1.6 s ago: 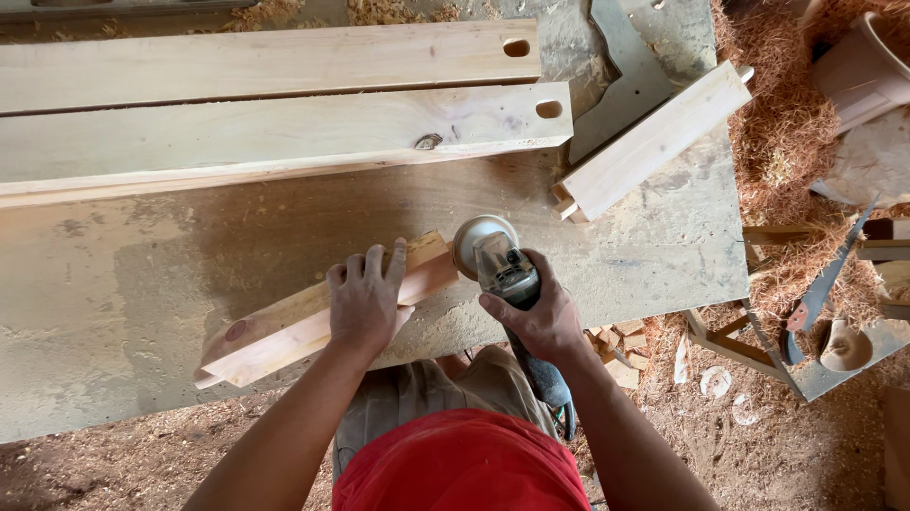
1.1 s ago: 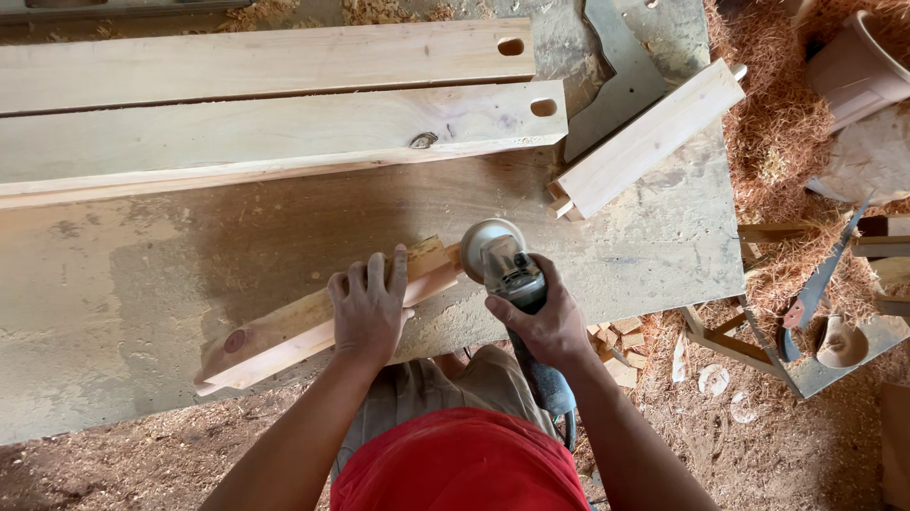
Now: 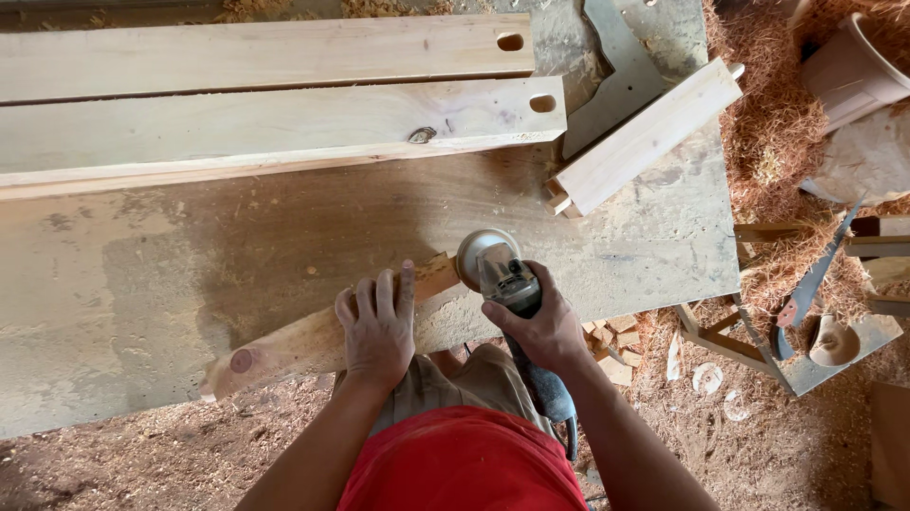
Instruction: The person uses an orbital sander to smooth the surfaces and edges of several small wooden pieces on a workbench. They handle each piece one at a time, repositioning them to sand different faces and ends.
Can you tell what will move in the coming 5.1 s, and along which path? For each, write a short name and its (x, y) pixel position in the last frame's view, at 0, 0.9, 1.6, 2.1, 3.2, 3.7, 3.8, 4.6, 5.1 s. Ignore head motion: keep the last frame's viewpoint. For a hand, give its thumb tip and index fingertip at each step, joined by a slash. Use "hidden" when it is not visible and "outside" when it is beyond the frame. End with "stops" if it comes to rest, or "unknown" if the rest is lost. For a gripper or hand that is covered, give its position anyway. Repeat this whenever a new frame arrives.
handheld disc sander: (516, 299) (520, 289) (506, 287) (505, 286) (508, 297) (526, 291) (534, 290) (510, 281) (499, 277)
short wooden rail with tenons and a knot: (330, 332) (318, 296) (318, 293) (320, 293) (324, 302) (323, 298) (323, 298) (322, 290) (322, 286)
left hand: (404, 315)/(406, 266) (416, 302)/(396, 225) (419, 311)/(394, 233) (421, 313)/(394, 234) (416, 310)/(399, 242) (421, 310)/(398, 239) (421, 310)/(398, 238) (421, 311)/(397, 233) (422, 307)/(397, 229)
right hand: (486, 310)/(526, 265) (487, 298)/(529, 254) (469, 295)/(514, 253) (468, 295)/(516, 253) (472, 303)/(519, 262) (491, 293)/(537, 262) (498, 289)/(543, 262) (476, 285)/(524, 253) (464, 284)/(518, 251)

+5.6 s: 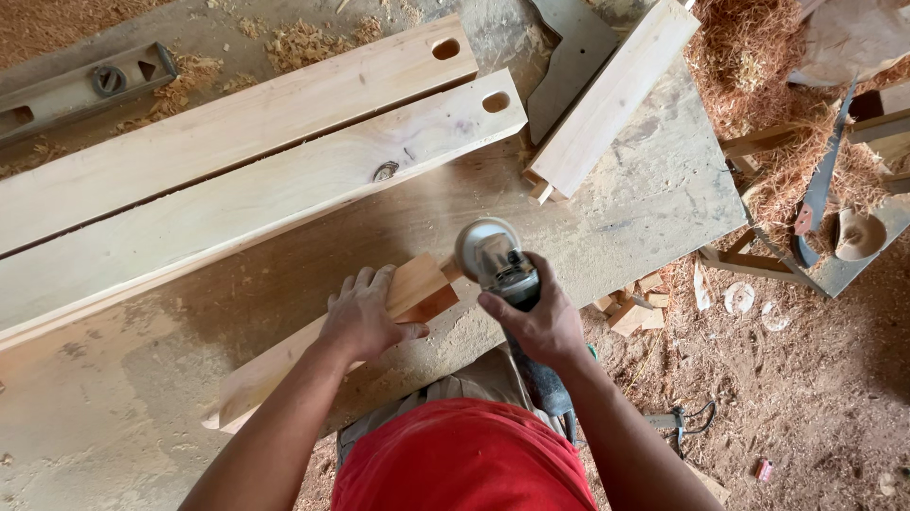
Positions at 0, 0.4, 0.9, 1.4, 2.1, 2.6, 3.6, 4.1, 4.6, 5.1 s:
handheld disc sander: (515, 288) (498, 290) (545, 287) (511, 288) (500, 295) (521, 289) (499, 287) (508, 287) (502, 293) (527, 295)
short wooden rail with tenons and a knot: (333, 341) (329, 339) (325, 326) (324, 325) (326, 328) (325, 325) (323, 320) (324, 324) (326, 329) (328, 335)
left hand: (430, 338)/(388, 267) (431, 332)/(389, 263) (409, 332)/(378, 259) (413, 318)/(378, 248) (415, 330)/(379, 284) (412, 326)/(376, 284) (410, 322)/(375, 271) (412, 324)/(375, 285) (412, 331)/(380, 279) (412, 328)/(380, 277)
right hand: (482, 302)/(528, 257) (464, 307)/(513, 257) (512, 295)/(554, 255) (476, 307)/(521, 253) (466, 311)/(509, 262) (489, 297)/(535, 258) (467, 302)/(512, 255) (473, 302)/(517, 257) (468, 309)/(511, 259) (493, 307)/(535, 263)

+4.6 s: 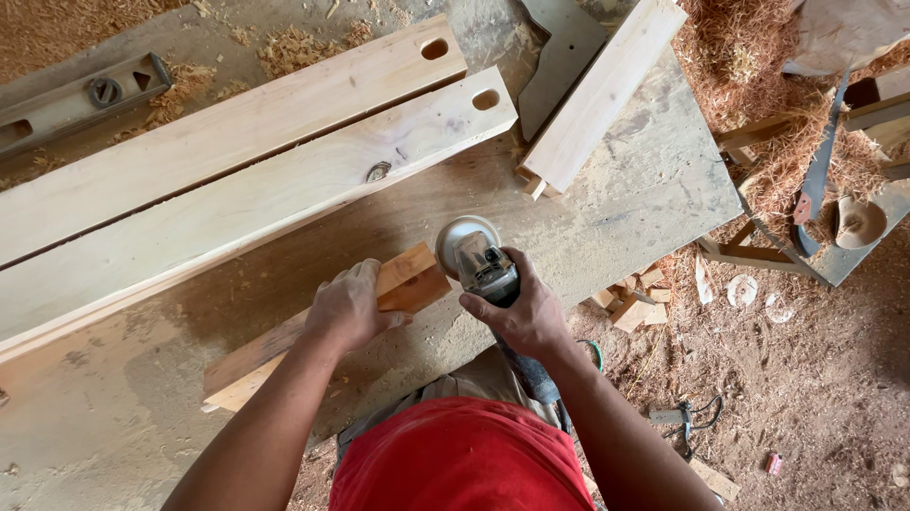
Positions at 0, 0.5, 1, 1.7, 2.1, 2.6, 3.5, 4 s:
handheld disc sander: (496, 285) (522, 287) (501, 293) (503, 296) (555, 290) (533, 293) (496, 287) (497, 287)
left hand: (409, 327)/(375, 277) (409, 324)/(375, 275) (411, 326)/(378, 281) (410, 326)/(382, 285) (407, 321)/(375, 250) (419, 327)/(387, 258) stops
right hand: (462, 302)/(504, 252) (487, 299)/(529, 255) (469, 313)/(509, 261) (471, 314)/(512, 264) (525, 297)/(564, 260) (499, 306)/(539, 258) (463, 305)/(504, 254) (463, 306)/(503, 255)

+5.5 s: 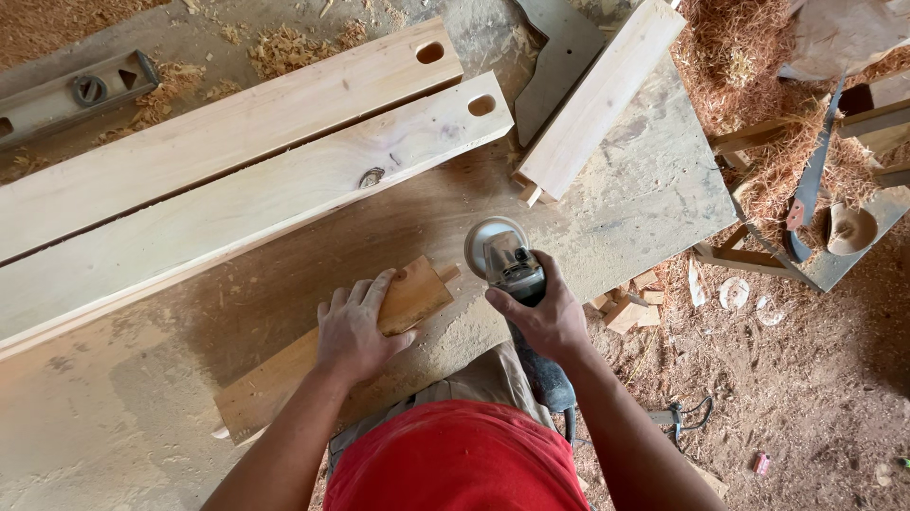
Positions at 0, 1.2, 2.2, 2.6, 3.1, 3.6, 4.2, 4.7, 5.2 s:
handheld disc sander: (522, 287) (499, 287) (566, 299) (574, 334) (615, 341) (659, 303) (695, 238) (689, 234) (682, 229)
short wooden rail with tenons and a knot: (331, 349) (326, 338) (315, 325) (298, 334) (298, 277) (311, 113) (454, 30) (515, 36) (531, 36)
left hand: (417, 341)/(384, 270) (406, 323)/(381, 261) (374, 303)/(340, 267) (242, 345)/(300, 355) (255, 310)/(271, 288) (325, 111)/(228, 90) (503, 91)/(428, 41) (572, 95)/(532, 19) (577, 97)/(530, 3)
right hand: (486, 297)/(532, 255) (464, 305)/(511, 253) (538, 306)/(572, 266) (550, 347)/(582, 303) (592, 346)/(626, 309) (639, 305)/(664, 270) (677, 245)/(697, 205) (672, 241)/(686, 203) (667, 237)/(685, 198)

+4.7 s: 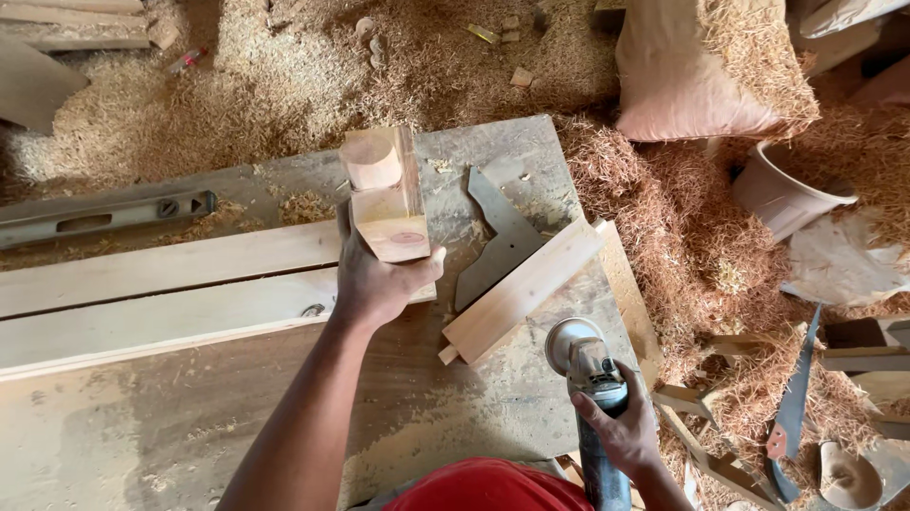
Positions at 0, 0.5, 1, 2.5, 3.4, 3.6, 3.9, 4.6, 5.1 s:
handheld disc sander: (600, 396) (596, 390) (598, 385) (604, 399) (618, 410) (614, 407) (606, 399) (597, 395) (606, 396)
short wooden rail with tenons and a knot: (391, 216) (404, 217) (420, 247) (427, 240) (365, 139) (356, 148) (404, 160) (367, 193) (395, 199)
left hand: (438, 259)/(404, 207) (442, 262)/(402, 198) (412, 315)/(394, 255) (410, 296)/(407, 225) (380, 207)/(368, 134) (376, 215)/(363, 135) (394, 225)/(382, 145) (378, 244)/(378, 183) (389, 261)/(385, 206)
right hand: (573, 399)/(610, 365) (571, 394)/(611, 360) (576, 392)/(611, 360) (581, 400)/(621, 371) (598, 409)/(638, 387) (593, 405)/(632, 380) (585, 403)/(627, 377) (575, 394)/(621, 372) (580, 397)/(625, 373)

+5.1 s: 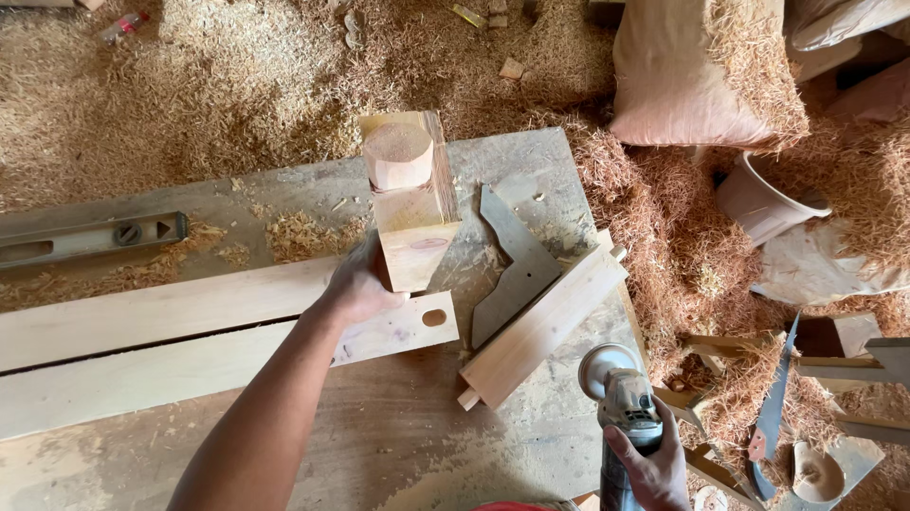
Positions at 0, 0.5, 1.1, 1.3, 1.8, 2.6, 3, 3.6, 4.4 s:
handheld disc sander: (631, 424) (633, 424) (632, 422) (633, 419) (628, 418) (617, 412) (633, 406) (631, 392) (641, 407)
short wooden rail with tenons and a knot: (412, 220) (414, 212) (421, 204) (412, 202) (354, 215) (277, 329) (288, 262) (247, 156) (393, 150)
left hand: (406, 290)/(401, 228) (401, 295)/(396, 227) (410, 293)/(400, 222) (420, 281)/(406, 211) (288, 331)/(251, 251) (249, 331)/(256, 374) (259, 244)/(178, 287) (266, 151)/(239, 126) (417, 212)/(375, 111)
right hand: (610, 429)/(647, 397) (612, 429)/(648, 399) (611, 428)/(645, 397) (612, 426)/(650, 397) (609, 425)/(639, 392) (597, 419)/(635, 386) (615, 399)/(651, 376) (615, 396)/(654, 372) (616, 410)/(655, 383)

